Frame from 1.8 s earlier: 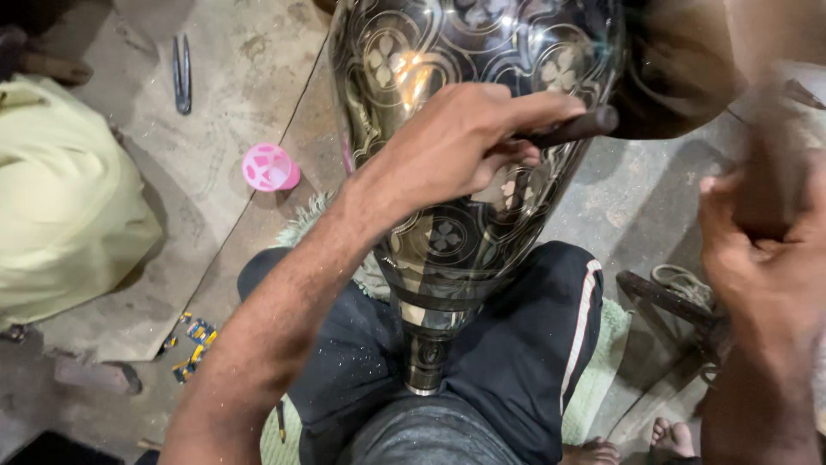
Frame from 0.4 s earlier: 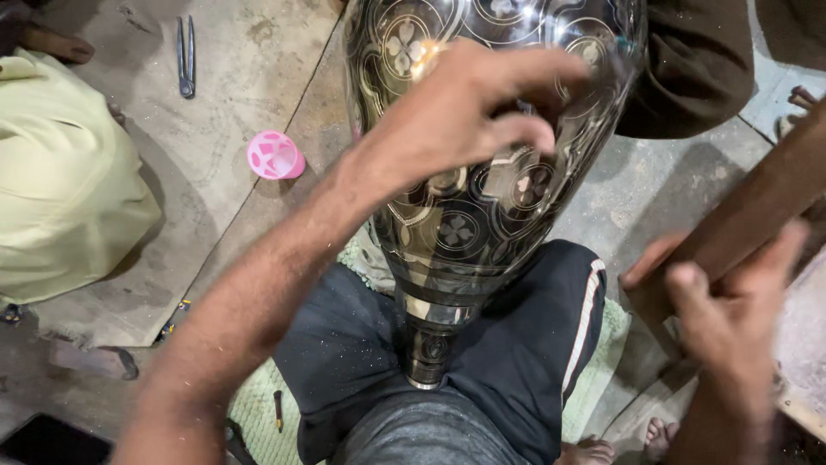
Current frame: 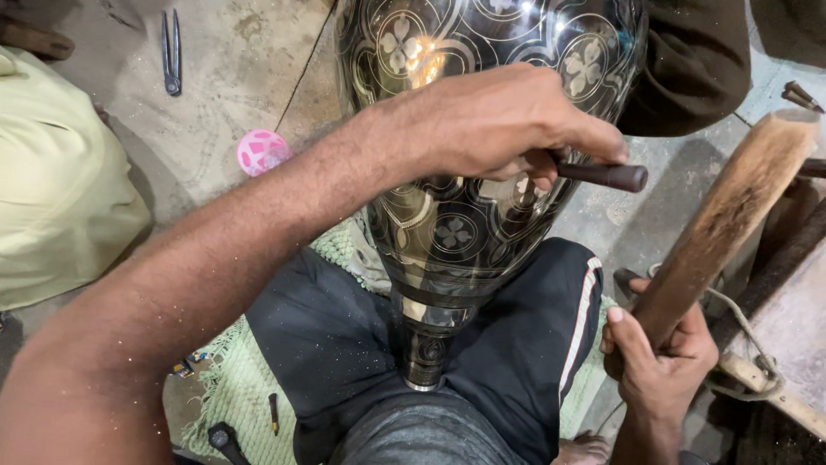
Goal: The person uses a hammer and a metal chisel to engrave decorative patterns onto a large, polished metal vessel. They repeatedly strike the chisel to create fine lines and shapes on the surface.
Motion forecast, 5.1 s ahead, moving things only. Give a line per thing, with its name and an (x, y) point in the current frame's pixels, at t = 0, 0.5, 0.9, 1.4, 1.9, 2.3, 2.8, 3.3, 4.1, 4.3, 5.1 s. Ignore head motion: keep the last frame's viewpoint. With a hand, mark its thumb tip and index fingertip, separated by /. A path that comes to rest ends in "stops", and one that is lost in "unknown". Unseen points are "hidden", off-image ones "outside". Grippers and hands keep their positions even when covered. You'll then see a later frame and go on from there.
dark metal chisel: (587, 173) (585, 186) (584, 187) (587, 179) (588, 174) (580, 168) (568, 160) (557, 152) (533, 135) (528, 130) (492, 129)
flat wooden hammer stick: (723, 226) (725, 269) (717, 282) (736, 260) (687, 208) (676, 196) (752, 244) (671, 167) (650, 134) (662, 108) (654, 104)
left hand: (560, 152)/(623, 152) (584, 160)/(605, 176) (578, 154)/(610, 172) (556, 154)/(619, 164) (546, 151)/(605, 151) (531, 152)/(599, 149) (524, 151)/(588, 141) (513, 149)/(579, 123) (506, 161)/(541, 112) (491, 155)/(534, 104) (481, 151)/(491, 109)
right hand: (619, 310)/(641, 292) (603, 307)/(626, 306) (593, 296)/(614, 292) (621, 287)/(644, 288) (639, 270)/(664, 275) (639, 262)/(663, 264) (648, 252)/(674, 254) (667, 240)/(691, 241) (683, 214)/(706, 209) (696, 212)/(711, 213) (764, 159)/(768, 137)

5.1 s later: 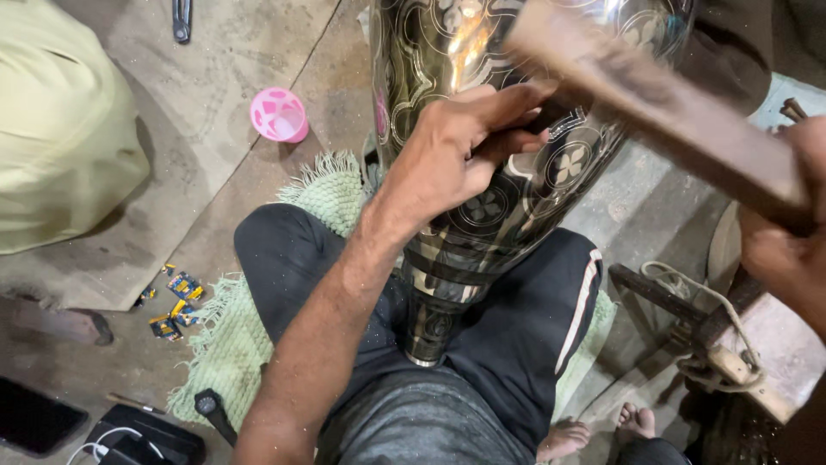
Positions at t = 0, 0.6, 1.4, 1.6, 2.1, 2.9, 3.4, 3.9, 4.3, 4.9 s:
dark metal chisel: (539, 114) (518, 115) (474, 137) (473, 133) (473, 115) (447, 123) (485, 119) (471, 148) (468, 156) (475, 155)
flat wooden hammer stick: (658, 114) (654, 89) (594, 98) (581, 93) (566, 60) (624, 81) (618, 86) (584, 117) (601, 146) (551, 174)
left hand: (522, 136)/(546, 93) (517, 138)/(525, 92) (498, 137)/(500, 112) (498, 137)/(499, 109) (490, 137)/(482, 106) (473, 134)/(452, 111) (499, 136)/(480, 99) (490, 141)/(477, 113) (489, 150)/(473, 130) (501, 170)/(476, 131)
right hand: (753, 175)/(760, 155) (728, 143)/(738, 121) (699, 116)/(708, 93) (699, 125)/(710, 104) (694, 129)/(706, 114) (683, 199)/(729, 113) (716, 174)/(733, 139) (717, 128)/(724, 96) (689, 196)/(697, 110) (699, 215)/(722, 170)

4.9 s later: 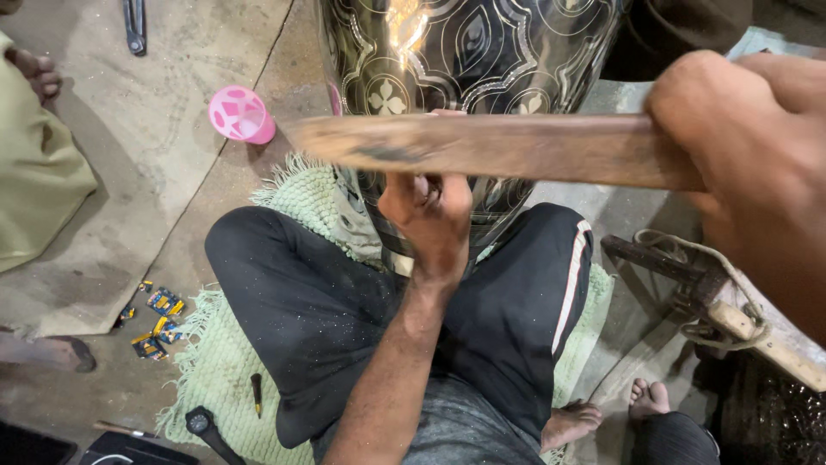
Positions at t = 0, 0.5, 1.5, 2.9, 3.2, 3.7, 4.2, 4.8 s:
dark metal chisel: (426, 139) (430, 136) (438, 138) (484, 72) (475, 84) (463, 86) hidden hidden
flat wooden hammer stick: (497, 146) (413, 183) (449, 177) (727, 30) (631, 59) (689, 32) (597, 79) (527, 84)
left hand: (453, 151)/(422, 115) (471, 164)/(439, 129) (476, 155)/(448, 133) (461, 112)/(478, 39) (473, 108)/(470, 49) (465, 108)/(456, 56) (460, 109)/(458, 82) (454, 116)/(442, 98)
right hand: (647, 168)/(658, 117) (650, 150)/(654, 128) (657, 164)/(650, 159) (750, 132)/(749, 125) (742, 117)/(744, 113) (741, 112)/(746, 110) (735, 116)/(744, 114) (691, 90)/(716, 86)

